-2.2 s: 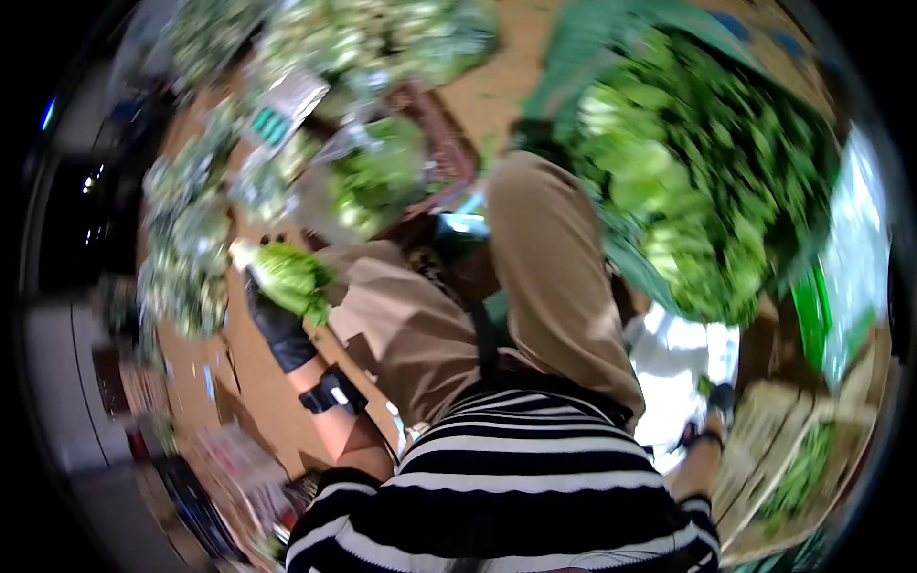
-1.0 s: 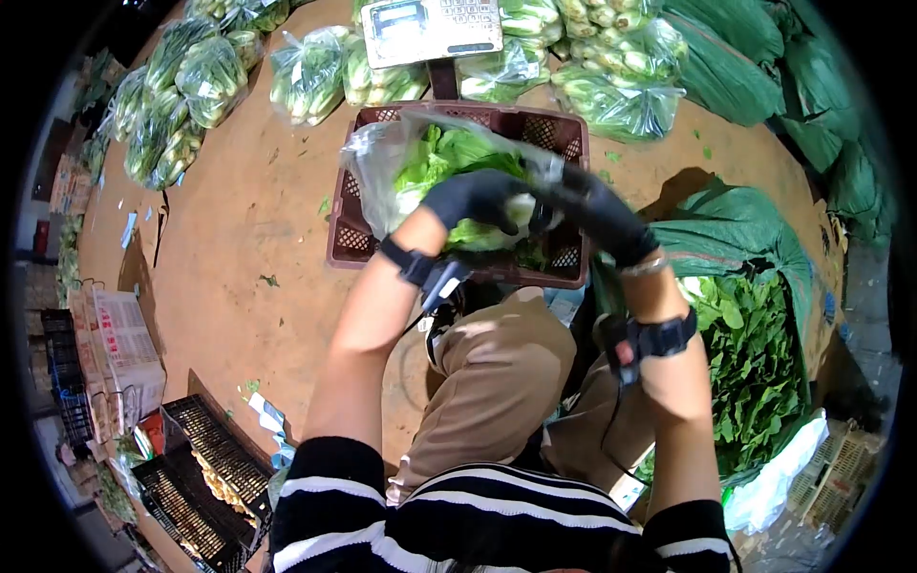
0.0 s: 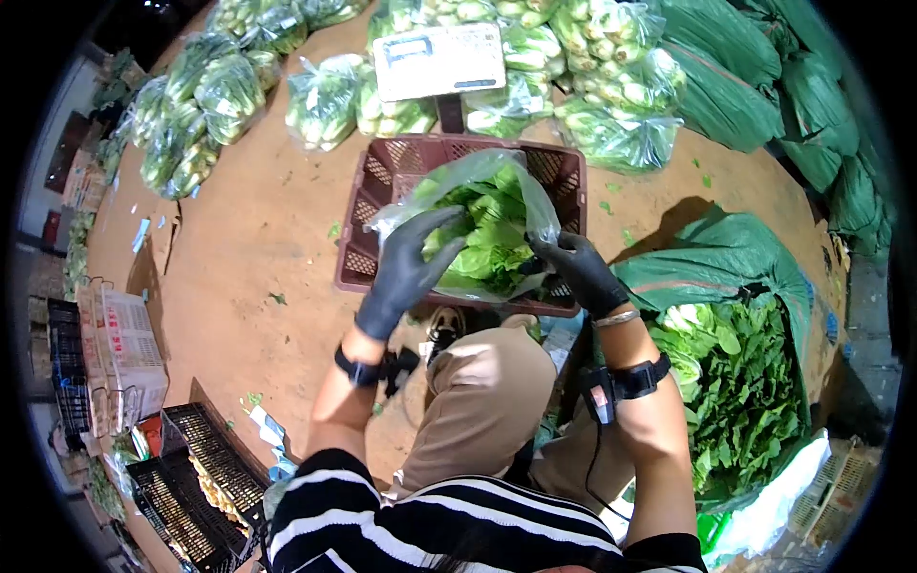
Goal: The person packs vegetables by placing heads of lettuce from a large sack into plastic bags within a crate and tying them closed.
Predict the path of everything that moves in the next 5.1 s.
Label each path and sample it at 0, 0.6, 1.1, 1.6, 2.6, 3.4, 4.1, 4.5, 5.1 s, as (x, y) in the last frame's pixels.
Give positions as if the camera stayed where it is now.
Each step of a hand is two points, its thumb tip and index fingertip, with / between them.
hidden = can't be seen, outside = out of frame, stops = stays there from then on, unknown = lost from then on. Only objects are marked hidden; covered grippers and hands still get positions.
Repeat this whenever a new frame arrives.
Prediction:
clear plastic bag of lettuce: (473, 226) (462, 236) (450, 223) (375, 231) (484, 242) (466, 229) (473, 237) (477, 236) (483, 230)
left hand: (456, 245)/(439, 206) (358, 212)/(358, 212) (373, 202)/(382, 202) (417, 279)/(427, 267) (422, 211)/(424, 204) (401, 202)/(403, 206) (485, 172)/(480, 151) (470, 184)/(478, 157) (442, 181)/(437, 167)
right hand: (542, 239)/(535, 246) (573, 229)/(538, 203) (501, 193)/(492, 180) (504, 220)/(499, 200) (460, 194)/(474, 194) (542, 194)/(531, 181) (479, 181)/(475, 165) (478, 206)/(478, 180) (485, 243)/(481, 249)

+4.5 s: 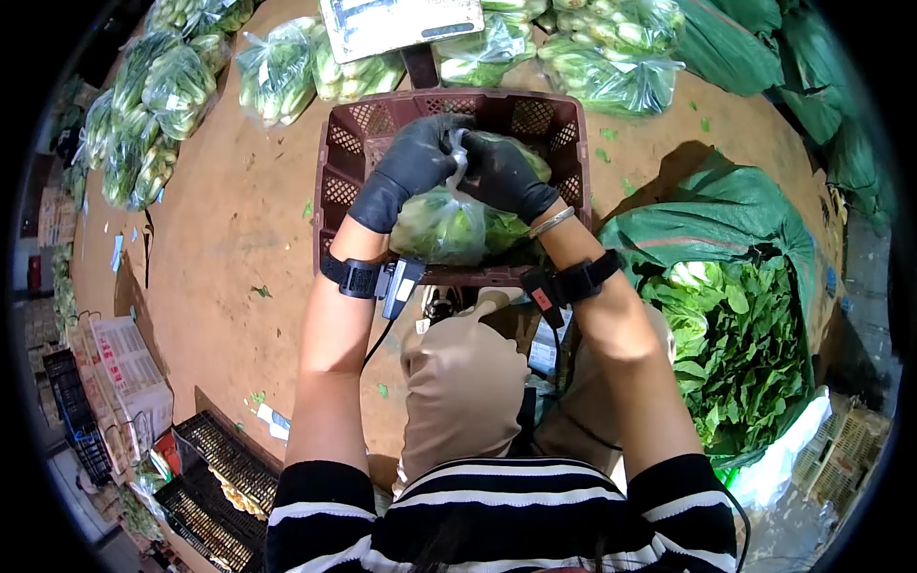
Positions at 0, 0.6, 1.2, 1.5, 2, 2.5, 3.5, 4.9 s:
blue strip of labels: (543, 344) (543, 344) (543, 344) (543, 344) (560, 307) (576, 324) (546, 362) (538, 319)
left hand: (447, 147)/(453, 111) (410, 139)/(403, 123) (387, 187)/(384, 151) (217, 384)/(228, 346) (546, 357)/(545, 341) (576, 342)/(569, 323) (564, 354)/(558, 342) (434, 198)/(431, 183)
right hand: (459, 172)/(456, 139) (472, 213)/(467, 219) (620, 200)/(610, 190) (581, 310)/(578, 309) (560, 287)/(567, 279) (595, 317)/(625, 285) (566, 351)/(570, 343) (514, 226)/(519, 198)

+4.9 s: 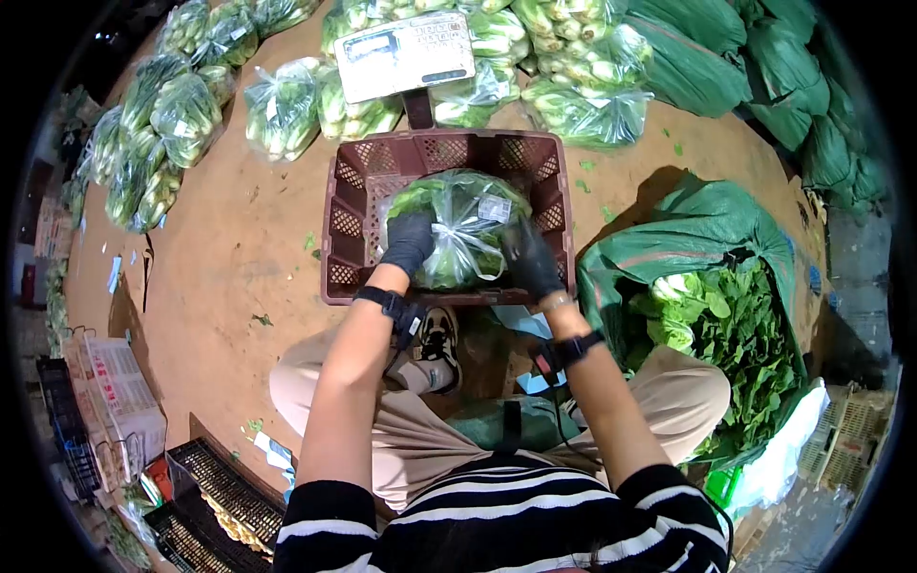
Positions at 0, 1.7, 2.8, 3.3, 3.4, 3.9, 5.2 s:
clear plastic bag of lettuce: (458, 226) (212, 257) hidden hidden hidden hidden hidden
clear plastic bag: hidden hidden hidden (608, 506) (608, 506) (625, 519) (730, 506)
left hand: (433, 230)/(430, 217) (132, 203)/(131, 195) (337, 341)/(339, 338) (593, 389)/(591, 359) (630, 416)/(634, 391) (689, 511)/(695, 496) (722, 501)/(751, 492)
right hand: (504, 250)/(508, 226) (666, 305)/(667, 285) (666, 460)/(674, 455) (584, 517)/(599, 530) (591, 506)/(611, 518) (623, 534)/(620, 537) (726, 531)/(735, 512)

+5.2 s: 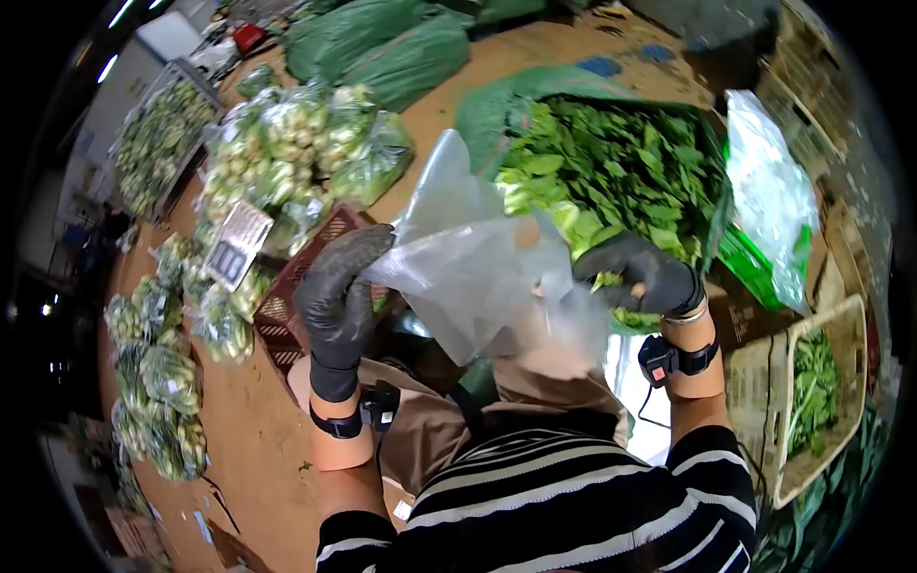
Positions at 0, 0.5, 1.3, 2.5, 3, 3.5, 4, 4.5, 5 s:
clear plastic bag: (480, 265) (342, 308) (351, 339) (362, 339) (373, 340) (373, 287) (298, 312) (195, 294) (282, 291)
left hand: (367, 270)/(383, 240) (345, 311)/(356, 290) (390, 290)/(393, 291) (400, 293)/(391, 287) (356, 277)/(361, 274) (318, 282)/(327, 276) (293, 267)/(279, 255) (173, 296)/(166, 289) (265, 329)/(264, 326)
right hand: (594, 287)/(583, 264) (407, 286)/(403, 286) (406, 290)/(408, 281) (425, 275)/(421, 277) (433, 275)/(426, 267) (448, 238)/(441, 228) (358, 287)/(342, 235) (311, 165)/(297, 142) (325, 236)/(318, 210)

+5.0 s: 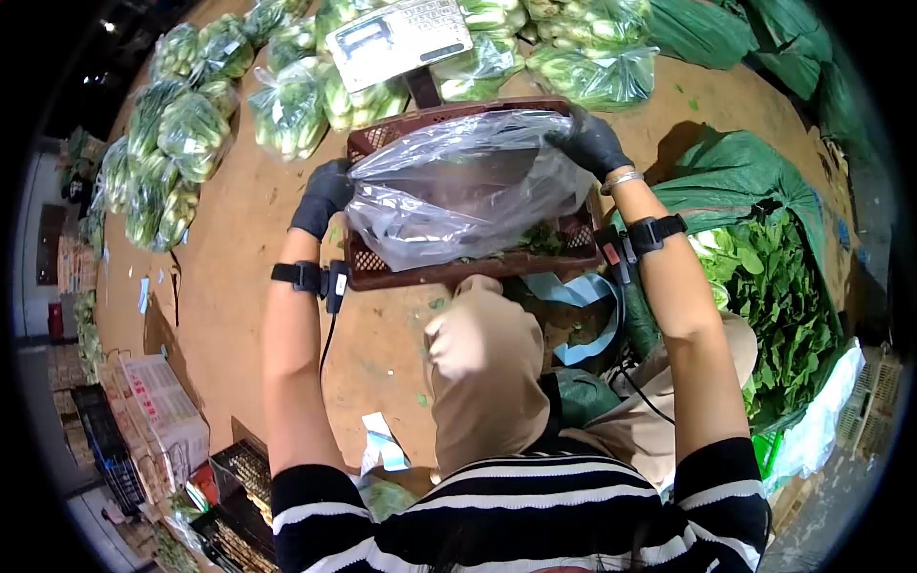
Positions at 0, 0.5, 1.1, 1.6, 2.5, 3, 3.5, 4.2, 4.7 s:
clear plastic bag: (461, 189) (458, 153) (495, 179) (587, 226) (834, 358) stops
left hand: (354, 181)/(353, 174) (409, 153)/(404, 121) (418, 216)/(414, 203) (487, 214)/(497, 194) (773, 297)/(776, 285) (799, 365)/(801, 350) (801, 370)/(802, 346) (805, 378)/(802, 361) (781, 370)/(795, 363)
right hand: (546, 135)/(558, 95) (489, 196)/(479, 180) (503, 182)/(500, 176) (843, 297)/(838, 280) (797, 350)/(809, 347) (790, 364)/(795, 360) (782, 376)/(794, 379) (784, 389)/(785, 396) (778, 381)/(792, 386)

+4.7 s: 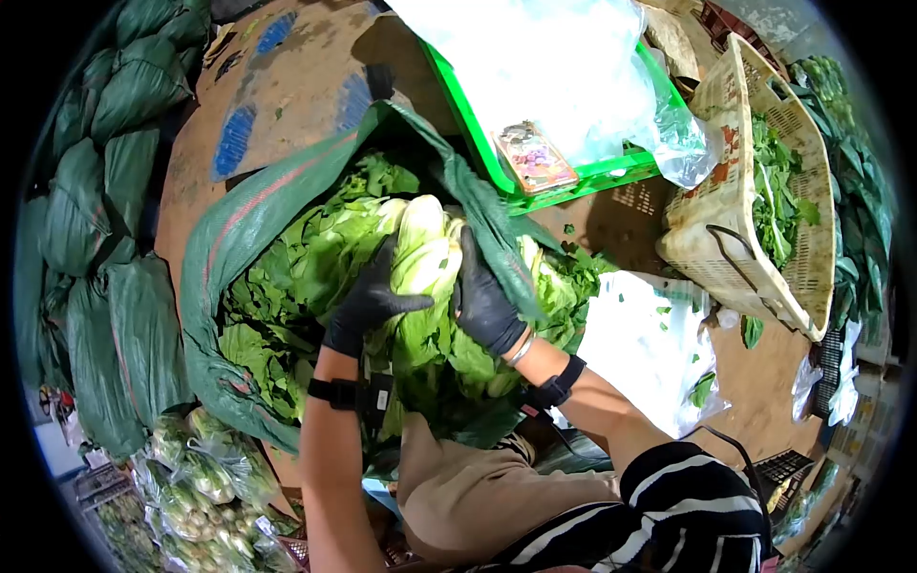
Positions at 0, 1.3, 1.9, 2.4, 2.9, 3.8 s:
clear plastic bag: outside outside outside outside outside (381, 532)
bunch of lettuce heads: (427, 279) (412, 300) (392, 308) (373, 341) outside (361, 564)
left hand: (428, 301)/(413, 236) (393, 306)/(372, 263) (369, 319)/(350, 269) (360, 371)/(329, 296) outside (349, 569)/(317, 551)
right hand: (456, 277)/(459, 231) (426, 227)/(449, 191) (406, 268)/(403, 215) (386, 331)/(367, 255) outside (359, 546)/(350, 533)

